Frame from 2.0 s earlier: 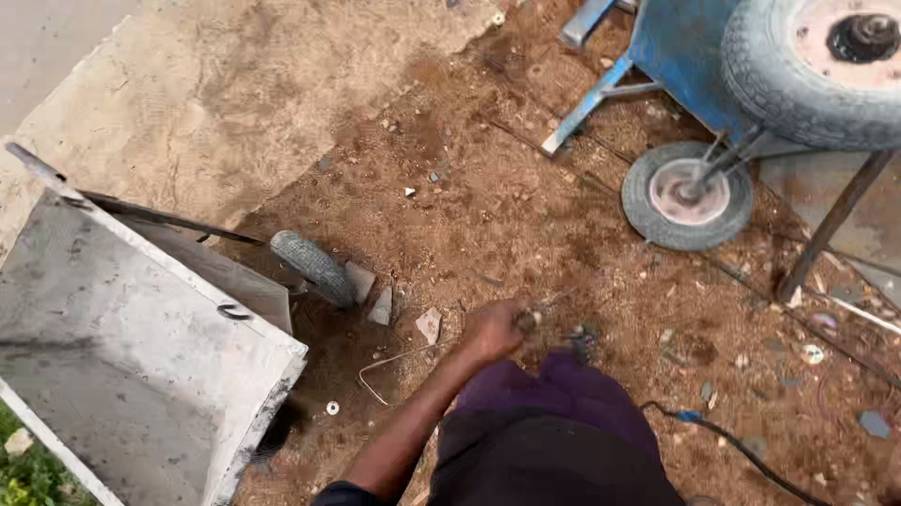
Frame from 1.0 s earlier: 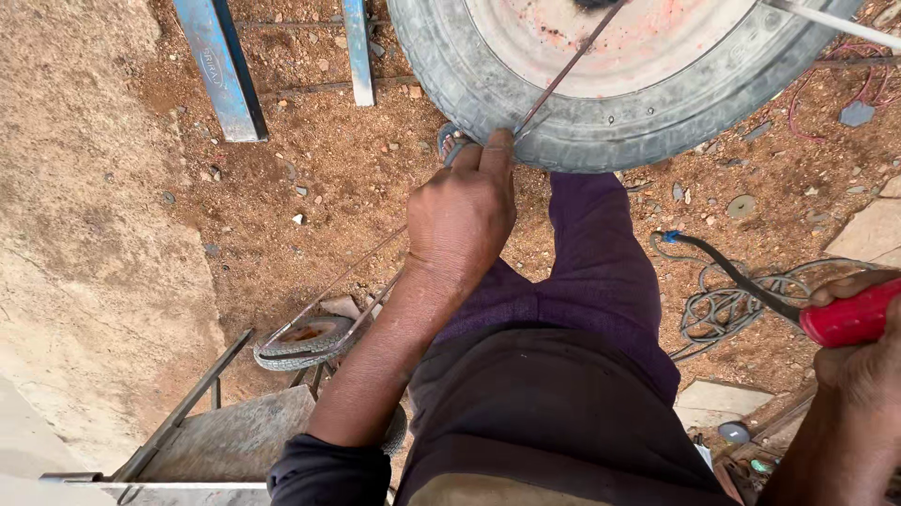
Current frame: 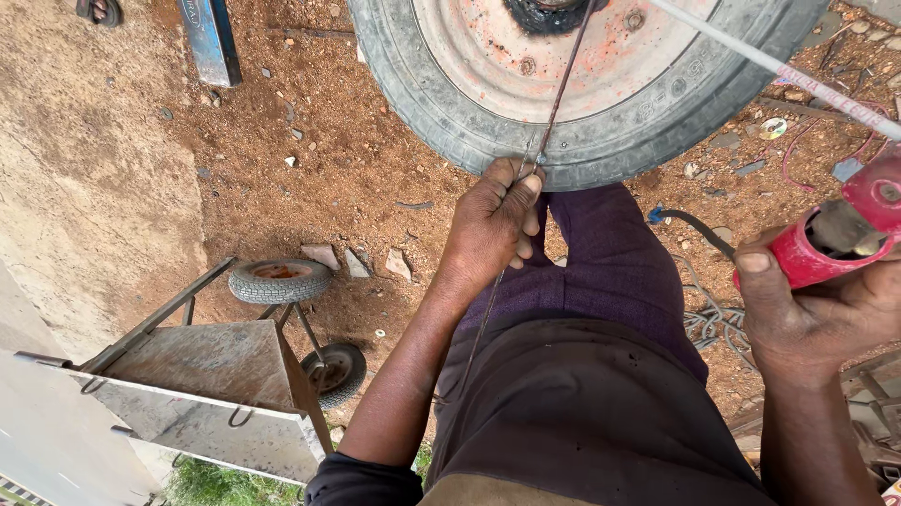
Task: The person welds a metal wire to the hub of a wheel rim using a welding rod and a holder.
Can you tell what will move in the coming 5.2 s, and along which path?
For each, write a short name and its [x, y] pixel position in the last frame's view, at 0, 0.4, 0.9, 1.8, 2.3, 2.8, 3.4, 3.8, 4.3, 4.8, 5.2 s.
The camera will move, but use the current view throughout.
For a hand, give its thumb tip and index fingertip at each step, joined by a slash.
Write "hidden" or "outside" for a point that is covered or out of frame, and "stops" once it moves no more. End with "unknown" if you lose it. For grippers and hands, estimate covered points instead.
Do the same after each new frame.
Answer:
bent metal wire: [536, 166] [550, 168] [557, 166] [555, 173] [572, 166] [574, 180] stops
red electrode holder with welding rod: [839, 236] [849, 235] [864, 159] [871, 139] [880, 153] [848, 130] [855, 138] [856, 134] [869, 141] [859, 139] [853, 141]
left hand: [534, 177]/[542, 178] [553, 181]/[560, 193] [552, 173]/[570, 186] [552, 182]/[563, 196] [570, 178]/[583, 192] [571, 191]/[584, 206] [574, 195]/[587, 207] [577, 197]/[591, 206] [576, 197]/[589, 208] [578, 194]/[590, 203] [579, 194]/[593, 200]
right hand: [751, 243]/[798, 228] [765, 243]/[839, 223] [767, 214]/[817, 206] [773, 190]/[861, 161] [769, 186]/[863, 146] [762, 186]/[830, 152] [775, 190]/[842, 153] [769, 189]/[836, 159] [778, 195]/[860, 150] [770, 191]/[843, 170] [767, 192]/[831, 166]

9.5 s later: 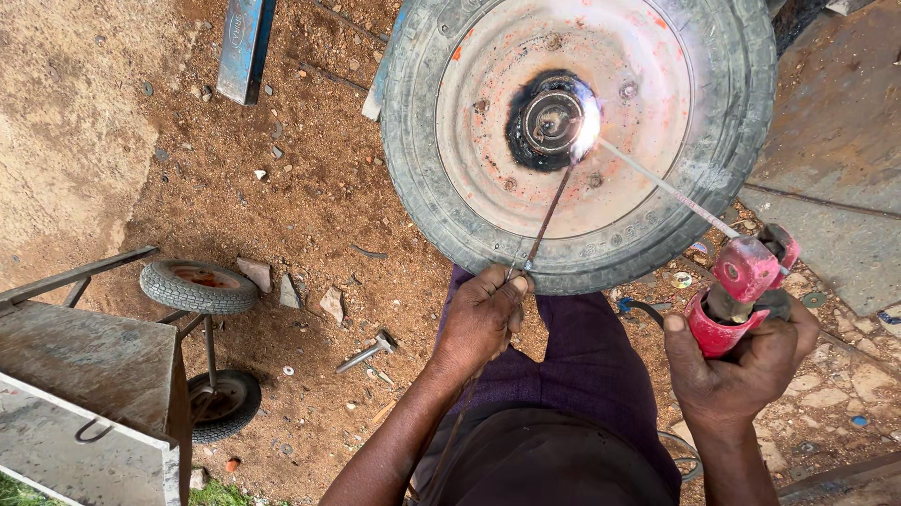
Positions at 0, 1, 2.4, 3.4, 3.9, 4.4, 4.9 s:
red electrode holder with welding rod: [732, 295] [729, 296] [722, 290] [713, 286] [718, 286] [712, 289] [707, 290]
right hand: [669, 315]/[724, 310] [666, 315]/[730, 308] [660, 312]/[717, 306] [656, 307]/[715, 298] [656, 305]/[707, 298] [655, 311]/[704, 306] [651, 310]/[693, 306]

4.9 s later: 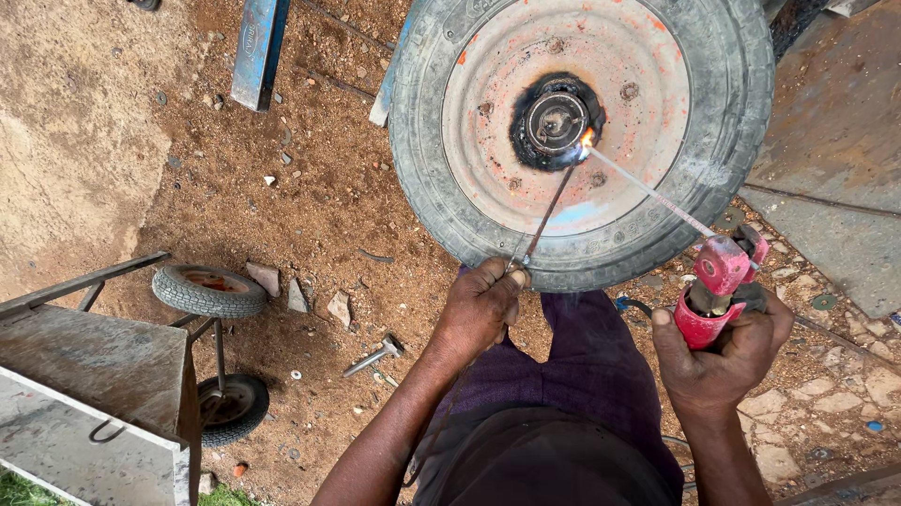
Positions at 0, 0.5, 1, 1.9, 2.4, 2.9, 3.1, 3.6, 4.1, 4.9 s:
bent metal wire: [522, 263] [499, 245] [489, 239] [484, 236] [490, 236] [492, 238] [472, 224] [466, 190] [467, 190] [470, 211]
red electrode holder with welding rod: [712, 291] [722, 288] [712, 287] [717, 290] [713, 290] [724, 287] [720, 284] [710, 279] [712, 284] [735, 291]
left hand: [523, 275]/[531, 283] [493, 259]/[494, 262] [490, 248]/[487, 248] [486, 247]/[478, 250] [492, 244]/[492, 227] [480, 258]/[477, 243] [464, 238]/[458, 230] [454, 201]/[450, 192] [461, 197]/[458, 186] [464, 223]/[461, 214]
right hand: [656, 312]/[698, 307] [658, 311]/[712, 305] [655, 309]/[700, 305] [655, 310]/[706, 306] [653, 308]/[703, 305] [666, 309]/[720, 303] [659, 302]/[708, 301] [654, 302]/[704, 299] [652, 303]/[699, 300] [660, 304]/[713, 299]

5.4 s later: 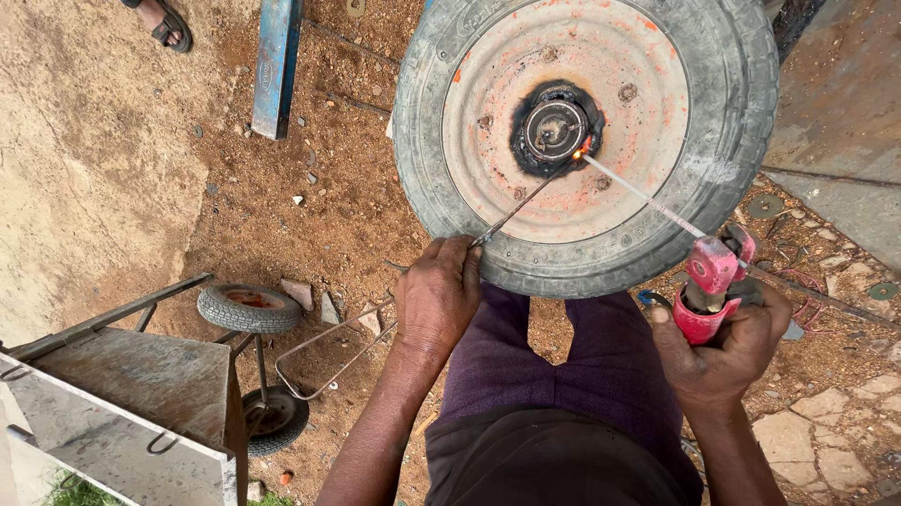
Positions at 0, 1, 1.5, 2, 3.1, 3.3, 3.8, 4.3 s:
red electrode holder with welding rod: [707, 290] [728, 305] [705, 287] [703, 288] [708, 284] [709, 284] [725, 296] [696, 291]
right hand: [656, 311]/[705, 304] [664, 320]/[716, 318] [652, 309]/[699, 302] [651, 311]/[704, 300] [654, 307]/[710, 299] [654, 306]/[710, 301] [659, 311]/[713, 310] [643, 310]/[694, 300]

